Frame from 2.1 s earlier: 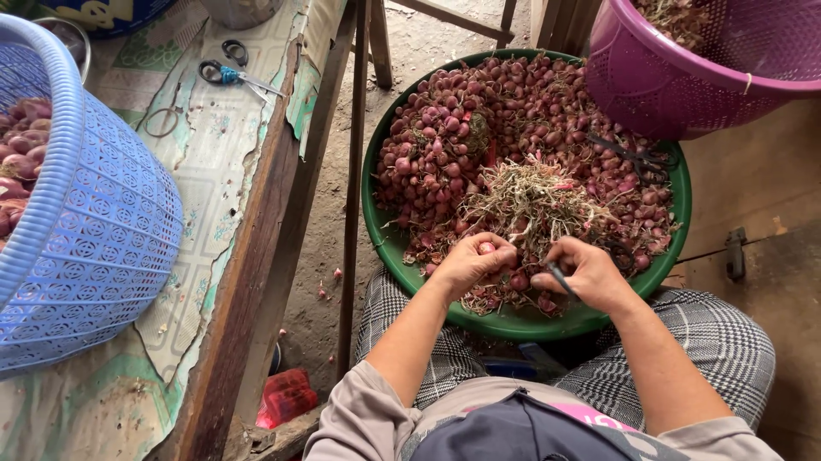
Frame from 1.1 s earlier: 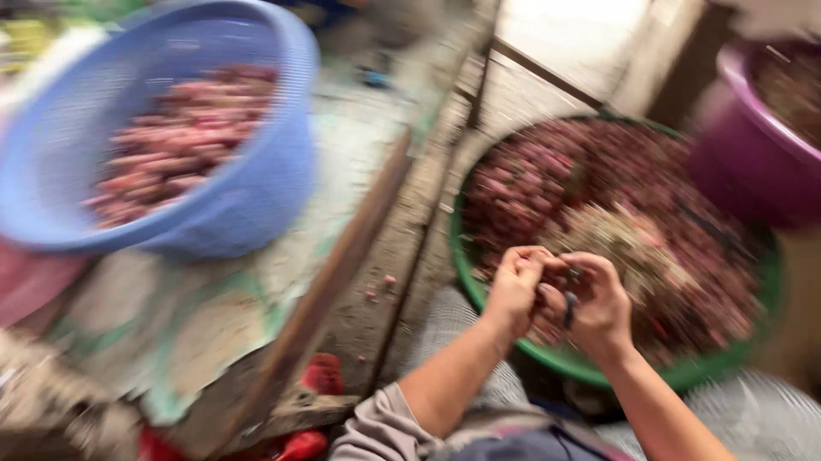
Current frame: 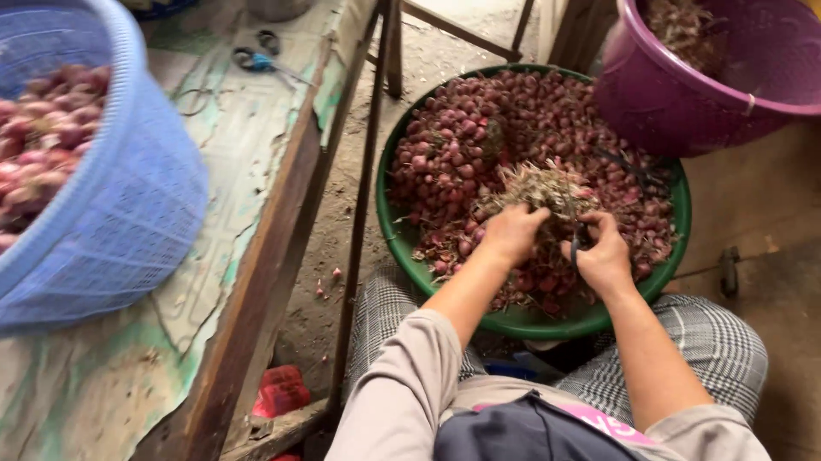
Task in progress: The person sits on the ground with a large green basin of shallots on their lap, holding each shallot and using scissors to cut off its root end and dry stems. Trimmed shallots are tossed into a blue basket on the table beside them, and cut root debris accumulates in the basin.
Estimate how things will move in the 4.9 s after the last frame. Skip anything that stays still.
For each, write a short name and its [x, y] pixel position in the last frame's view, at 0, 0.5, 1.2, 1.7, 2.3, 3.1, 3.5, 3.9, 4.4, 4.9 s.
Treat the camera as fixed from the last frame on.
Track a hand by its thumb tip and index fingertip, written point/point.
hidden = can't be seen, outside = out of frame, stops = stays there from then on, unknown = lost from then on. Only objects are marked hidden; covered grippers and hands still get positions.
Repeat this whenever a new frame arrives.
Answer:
dark-handled scissors: [576, 241] [559, 265] [577, 285] [546, 270] [570, 280] [573, 271] [571, 265] [563, 260] stops
shallot bunch with dry stems: [546, 213] [547, 216] [546, 220] [534, 225] [532, 223] [540, 221] [542, 219] [543, 217] [541, 221] [539, 224]
left hand: [530, 234]/[548, 216] [522, 220]/[512, 199] [525, 236]/[512, 225] [514, 235]/[512, 234] [499, 234]/[506, 232] [515, 217]/[510, 214] [522, 225]/[513, 211] [533, 235]/[519, 218] [516, 216]/[511, 219] [511, 226]/[509, 231]
right hand: [559, 242]/[585, 213] [544, 268]/[561, 249] [558, 289]/[565, 279] [530, 279]/[541, 275] [549, 282]/[558, 271] [555, 276]/[564, 272] [550, 275]/[561, 269] [557, 280]/[570, 276] [547, 274]/[557, 274] [539, 267]/[546, 258]

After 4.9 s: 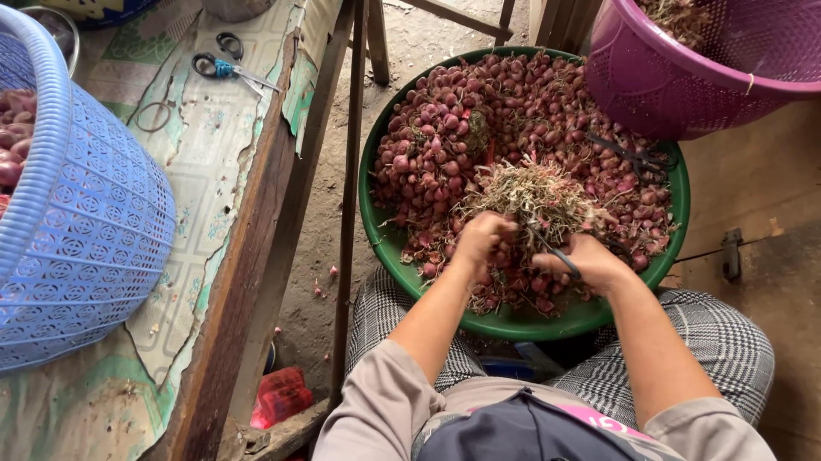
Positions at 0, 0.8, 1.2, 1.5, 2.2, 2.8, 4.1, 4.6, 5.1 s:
dark-handled scissors: [555, 254] [541, 274] [548, 271] [553, 273] [540, 286] [543, 279] [555, 289] [543, 290] [532, 277]
handful of trimmed shallots: hidden [495, 260] [507, 259] [503, 263] [478, 258] [490, 262] [465, 253] [482, 263] [480, 265]
left hand: [505, 218]/[503, 222] [505, 249]/[510, 250] [504, 250]/[513, 252] [498, 253]/[507, 258] [485, 245]/[494, 243] [492, 258]/[494, 264] [474, 250]/[480, 248] [497, 263]/[498, 259] [499, 268]/[496, 264]
right hand: [535, 259]/[542, 249] [529, 286]/[533, 277] [532, 284]/[541, 275] [545, 294]/[557, 278] [539, 309]/[546, 287] [548, 309]/[561, 288] [548, 311]/[568, 290] [524, 305]/[532, 287] [523, 294]/[538, 279]

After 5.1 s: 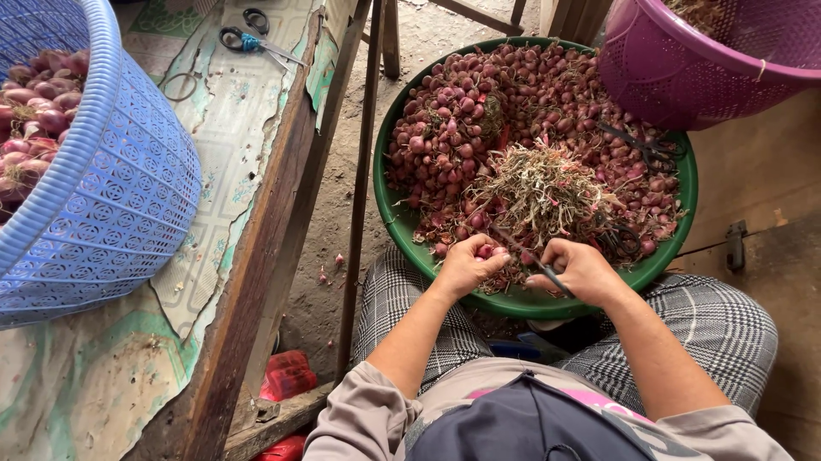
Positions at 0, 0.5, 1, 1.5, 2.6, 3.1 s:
dark-handled scissors: [539, 265] [498, 239] [501, 175] [590, 196] [583, 221] [548, 236]
handful of trimmed shallots: [488, 252] [448, 228] hidden hidden hidden hidden
left hand: [506, 255]/[503, 251] [454, 203]/[455, 204] [71, 82]/outside [445, 198]/[436, 180] [527, 212]/[515, 194] [518, 214]/[509, 210]
right hand: [529, 281]/[544, 267] [474, 242]/[474, 201] [485, 190]/[504, 154] [565, 185]/[586, 154] [562, 225]/[582, 202] [539, 249]/[546, 245]

